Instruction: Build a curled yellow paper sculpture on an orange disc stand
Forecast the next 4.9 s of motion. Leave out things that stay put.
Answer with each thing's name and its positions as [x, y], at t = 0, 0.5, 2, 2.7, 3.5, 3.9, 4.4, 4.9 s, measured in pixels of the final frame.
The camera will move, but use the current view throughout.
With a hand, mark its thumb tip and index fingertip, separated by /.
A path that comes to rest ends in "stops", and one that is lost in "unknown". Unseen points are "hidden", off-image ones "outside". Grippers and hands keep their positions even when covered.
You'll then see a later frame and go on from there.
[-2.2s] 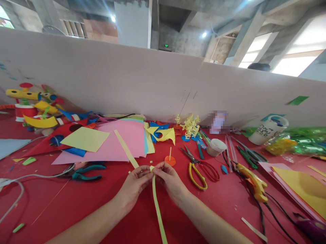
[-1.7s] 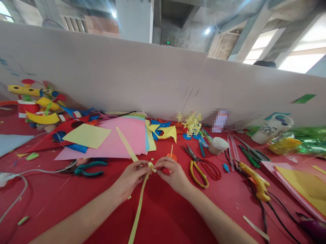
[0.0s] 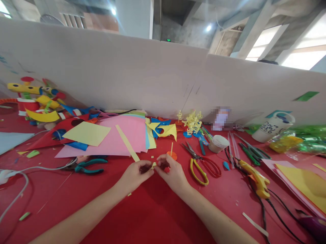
right hand: [156, 167]/[157, 162] [155, 167]/[157, 166] [156, 168]/[155, 170] stops

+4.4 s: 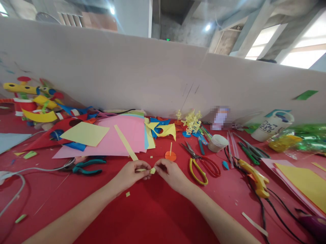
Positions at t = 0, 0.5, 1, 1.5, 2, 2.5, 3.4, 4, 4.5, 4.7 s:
long yellow paper strip: [151, 171] [150, 172] [152, 172] [152, 172] [151, 172] [151, 172] [152, 169] [132, 190] [151, 167] [151, 167]

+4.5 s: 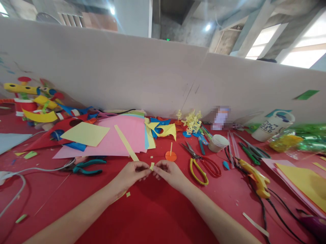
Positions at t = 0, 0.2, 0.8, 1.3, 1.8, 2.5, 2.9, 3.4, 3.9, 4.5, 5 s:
long yellow paper strip: [152, 167] [152, 167] [152, 169] [153, 169] [151, 168] [147, 174] [142, 178] [136, 180] [137, 180] [139, 180] [129, 204]
left hand: [154, 171]/[152, 176] [154, 172]/[152, 175] [154, 172]/[153, 176] [154, 171]/[153, 176] [153, 173]/[151, 178] [152, 169]/[151, 173] [153, 169]/[152, 172] [151, 169]/[151, 172] [151, 168]/[152, 170] [152, 169]/[152, 174] [150, 165]/[150, 167]
right hand: [153, 167]/[155, 171] [152, 168]/[155, 172] [153, 167]/[155, 170] [152, 167]/[155, 171] [152, 167]/[154, 172] [152, 169]/[154, 170] [151, 171]/[153, 169] [153, 171]/[151, 170] [153, 168]/[152, 169] [152, 169]/[154, 172] [155, 169]/[153, 163]

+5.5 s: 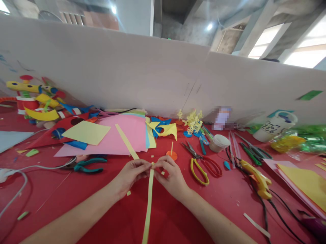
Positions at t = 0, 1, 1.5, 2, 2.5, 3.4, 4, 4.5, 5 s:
long yellow paper strip: [150, 200] [158, 200] [160, 199] [162, 196] [165, 188] [160, 171] [158, 170] [152, 162] [153, 170]
left hand: [152, 164]/[152, 168] [151, 169]/[151, 169] [153, 169]/[153, 171] [152, 170]/[154, 170] [154, 170]/[156, 171] [154, 172]/[155, 173] [153, 171]/[154, 175] [153, 172]/[152, 177] [153, 168]/[152, 174]
right hand: [156, 171]/[152, 170] [154, 168]/[153, 163] [153, 168]/[155, 169] [153, 168]/[155, 170] [154, 167]/[155, 168] [154, 168]/[152, 166] [156, 169]/[153, 168] [155, 170]/[154, 172] [154, 167]/[155, 168]

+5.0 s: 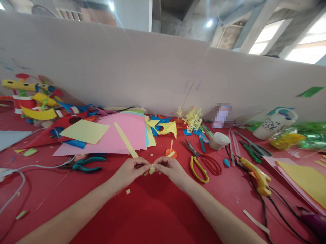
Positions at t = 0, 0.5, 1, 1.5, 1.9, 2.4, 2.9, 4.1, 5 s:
long yellow paper strip: [152, 169] [148, 169] [159, 167] [150, 180] [164, 178] [162, 178] [159, 168] [149, 171] [159, 176]

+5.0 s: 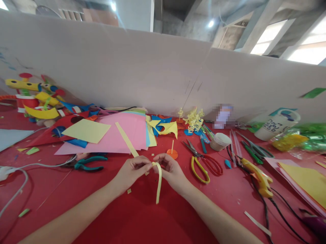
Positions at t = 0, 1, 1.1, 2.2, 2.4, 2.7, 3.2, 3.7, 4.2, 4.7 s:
long yellow paper strip: [160, 176] [162, 178] [168, 174] [160, 175] [163, 165] [155, 146] [148, 154] [152, 170] [151, 169] [147, 158]
right hand: [154, 167]/[156, 162] [153, 166]/[158, 168] [153, 167]/[158, 169] [155, 166]/[151, 166] [156, 166]/[151, 165] [155, 167]/[151, 167] [156, 167]/[154, 168] [155, 169]/[157, 162] [155, 170]/[153, 164] [155, 166]/[156, 167]

